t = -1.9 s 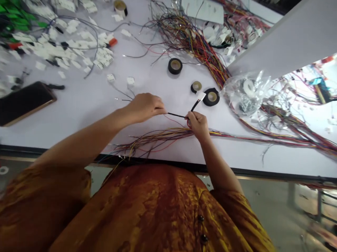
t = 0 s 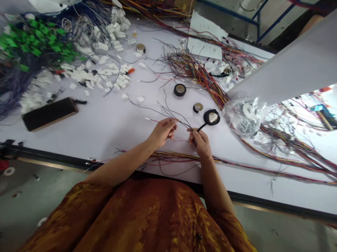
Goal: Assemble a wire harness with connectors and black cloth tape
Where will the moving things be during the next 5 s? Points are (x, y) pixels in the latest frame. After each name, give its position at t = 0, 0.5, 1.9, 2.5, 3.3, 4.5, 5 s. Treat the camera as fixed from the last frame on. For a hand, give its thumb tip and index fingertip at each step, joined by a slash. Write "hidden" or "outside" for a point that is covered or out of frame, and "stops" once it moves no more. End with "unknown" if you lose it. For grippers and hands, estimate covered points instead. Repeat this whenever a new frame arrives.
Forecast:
multicolored wire harness: (195, 152) (197, 152) (174, 141) (178, 137) (181, 137) stops
left hand: (179, 119)/(178, 121) (173, 115)/(173, 120) (156, 100)/(157, 102) (101, 87)/(103, 85) (147, 107)/(149, 106) (144, 105)/(148, 110) (146, 110)/(151, 108)
right hand: (193, 130)/(188, 132) (194, 128)/(189, 130) (152, 124)/(154, 129) (158, 112)/(159, 113) (156, 112)/(156, 114) stops

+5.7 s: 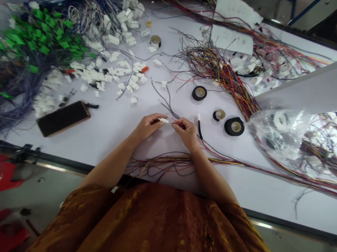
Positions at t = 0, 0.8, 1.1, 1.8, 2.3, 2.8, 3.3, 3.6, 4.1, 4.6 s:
multicolored wire harness: (202, 153) (203, 153) (203, 153) (203, 153) (203, 152) (197, 153) (205, 164) (208, 165) (207, 166) (207, 163)
small white connector: (164, 120) (163, 120) (164, 122) (164, 121) (168, 126) (158, 117) (172, 104) stops
left hand: (165, 124)/(168, 118) (164, 119)/(166, 120) (166, 119)/(166, 121) (164, 117)/(165, 121) (169, 123)/(169, 125) (157, 111)/(157, 115) (158, 168)/(163, 167) (157, 163)/(154, 155) (151, 155)/(155, 153) (157, 167)/(161, 166)
right hand: (174, 124)/(174, 126) (175, 121)/(175, 125) (172, 124)/(171, 125) (176, 124)/(176, 127) (172, 125)/(173, 128) (182, 131)/(179, 135) (224, 155)/(219, 153) (234, 174)/(230, 170) (230, 172)/(226, 167) (233, 169)/(230, 169)

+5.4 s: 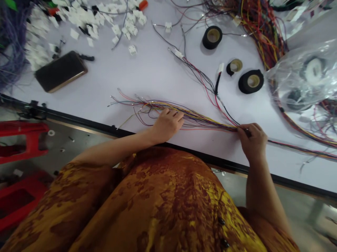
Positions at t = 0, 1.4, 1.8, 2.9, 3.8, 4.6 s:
multicolored wire harness: (214, 122) (213, 123) (209, 109) (215, 102) stops
small black connector: hidden hidden (127, 77) (166, 75) (170, 83) (166, 79)
left hand: (179, 121)/(176, 124) (175, 121)/(175, 120) (126, 68)/(128, 73) (167, 67)/(167, 65) (174, 80)/(175, 78) (166, 70)/(163, 69)
right hand: (238, 128)/(236, 128) (275, 104)/(247, 109) (169, 86)/(172, 94) (178, 70)/(178, 77) (174, 73)/(175, 78) (175, 74)/(175, 80)

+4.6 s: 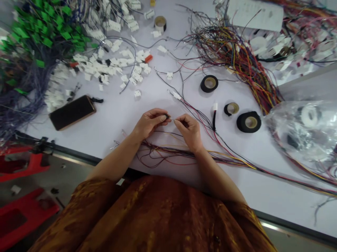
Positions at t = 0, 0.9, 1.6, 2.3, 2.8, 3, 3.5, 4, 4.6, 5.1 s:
small black connector: (168, 117) (169, 118) (171, 121) (171, 122) (172, 123) (173, 123) (183, 106) stops
left hand: (167, 117)/(165, 113) (167, 118)/(166, 115) (170, 121)/(169, 119) (172, 122)/(170, 122) (173, 123)/(171, 123) (172, 121)/(170, 123) (125, 92)/(124, 91) (73, 81)/(76, 75) (34, 77)/(36, 71) (19, 90)/(25, 85)
right hand: (175, 121)/(176, 124) (175, 120)/(176, 125) (175, 121)/(176, 128) (176, 123)/(177, 129) (176, 123)/(178, 129) (175, 123)/(177, 129) (199, 123)/(199, 124) (200, 122)/(201, 121) stops

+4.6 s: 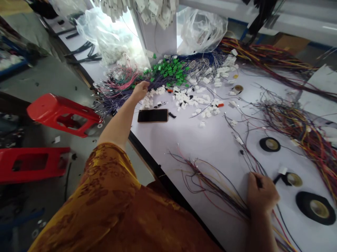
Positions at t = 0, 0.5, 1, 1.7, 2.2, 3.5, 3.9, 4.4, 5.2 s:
multicolored wire harness: (258, 213) (255, 209) (255, 209) (256, 207) (256, 204) (257, 209) (263, 214) (266, 218) (269, 236)
black smartphone: (153, 115) (153, 115) (153, 115) (153, 115) (153, 115) (144, 124) (148, 127) stops
pile of white connectors: (190, 98) (190, 98) (190, 98) (189, 99) (193, 100) (197, 106) stops
left hand: (147, 89)/(150, 86) (137, 92)/(141, 91) (140, 96)/(141, 88) (161, 92)/(163, 87) (173, 90)/(176, 88) (147, 116)/(148, 107) (174, 107)/(176, 102) (182, 103)/(180, 101) (177, 163)/(181, 163)
right hand: (252, 175)/(251, 174) (251, 175)/(251, 175) (251, 175)/(251, 175) (252, 174)/(251, 175) (252, 174)/(252, 175) (251, 174)/(250, 174) (251, 174)/(250, 175) (252, 175)/(249, 174) (247, 233)/(243, 224)

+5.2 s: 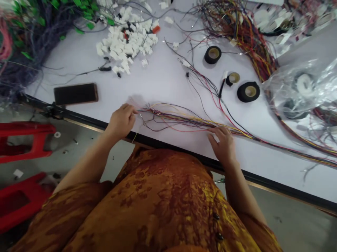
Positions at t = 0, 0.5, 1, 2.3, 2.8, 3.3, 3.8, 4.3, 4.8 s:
left hand: (133, 114)/(140, 113) (142, 118)/(144, 116) (180, 136)/(189, 132) (209, 123)/(212, 119) (219, 112)/(223, 113) (217, 120)/(220, 115) (184, 107)/(187, 107) (158, 109)/(159, 111) (158, 110)/(157, 111)
right hand: (207, 134)/(205, 131) (220, 127)/(216, 127) (215, 124)/(212, 125) (224, 117)/(224, 117) (231, 120)/(226, 118) (240, 105)/(243, 112) (235, 128)/(233, 129) (233, 128)/(232, 128) (232, 131)/(231, 129)

